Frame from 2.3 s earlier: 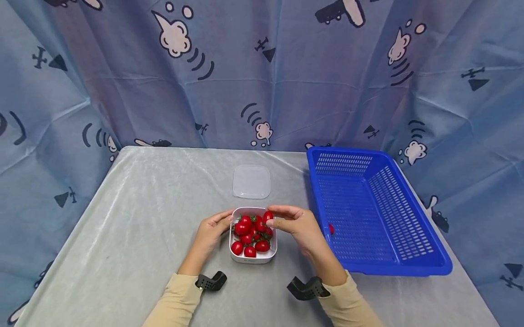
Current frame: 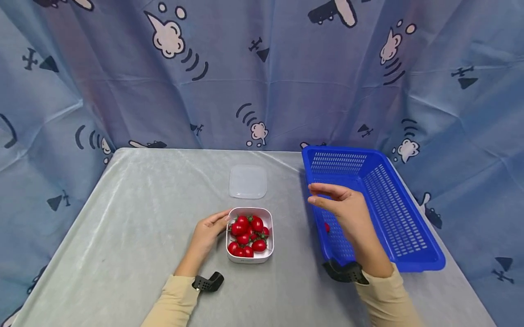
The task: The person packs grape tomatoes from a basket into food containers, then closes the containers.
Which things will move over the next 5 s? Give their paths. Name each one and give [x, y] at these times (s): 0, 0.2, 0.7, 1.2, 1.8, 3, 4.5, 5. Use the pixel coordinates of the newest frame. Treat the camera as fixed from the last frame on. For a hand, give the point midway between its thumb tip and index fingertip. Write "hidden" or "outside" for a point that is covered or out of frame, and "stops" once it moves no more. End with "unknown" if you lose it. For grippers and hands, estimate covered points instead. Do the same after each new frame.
red grape tomato: [327, 227] [327, 227] [327, 227] [327, 227] [328, 227] [326, 202] [340, 255] [340, 255]
right hand: [317, 192] [331, 187] [338, 189] [334, 201] [332, 219] [336, 191] [344, 237] [348, 249]

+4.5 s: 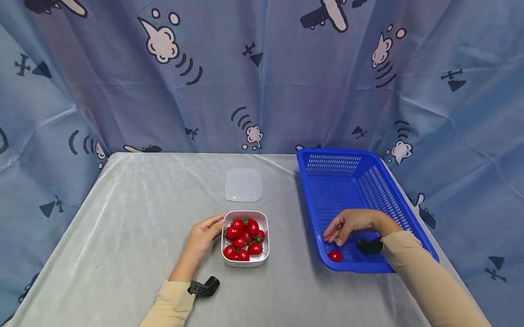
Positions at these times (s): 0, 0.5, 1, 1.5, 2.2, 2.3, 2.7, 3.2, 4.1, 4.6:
red grape tomato: [336, 256] [336, 256] [333, 256] [331, 231] [285, 224] [276, 229] [255, 239] [250, 245] hidden hidden
left hand: [236, 217] [236, 218] [235, 218] [236, 218] [235, 217] [235, 217] [235, 217] [235, 217] [232, 196] [230, 172]
right hand: [339, 239] [343, 251] [340, 256] [338, 232] [294, 223] [285, 228] [263, 239] [255, 245] [274, 171] [273, 178]

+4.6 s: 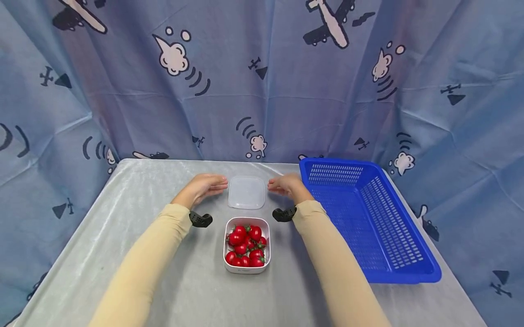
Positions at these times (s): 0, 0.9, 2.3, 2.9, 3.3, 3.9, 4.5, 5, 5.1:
translucent square plastic lid: [247, 192] [245, 192] [246, 187] [243, 200] [247, 207] [246, 226] [247, 239] stops
left hand: [234, 178] [238, 185] [232, 190] [234, 201] [237, 206] [235, 219] [237, 230] [237, 234] [237, 235]
right hand: [276, 186] [272, 190] [276, 187] [273, 195] [279, 201] [279, 214] [278, 227] [277, 236] [277, 238]

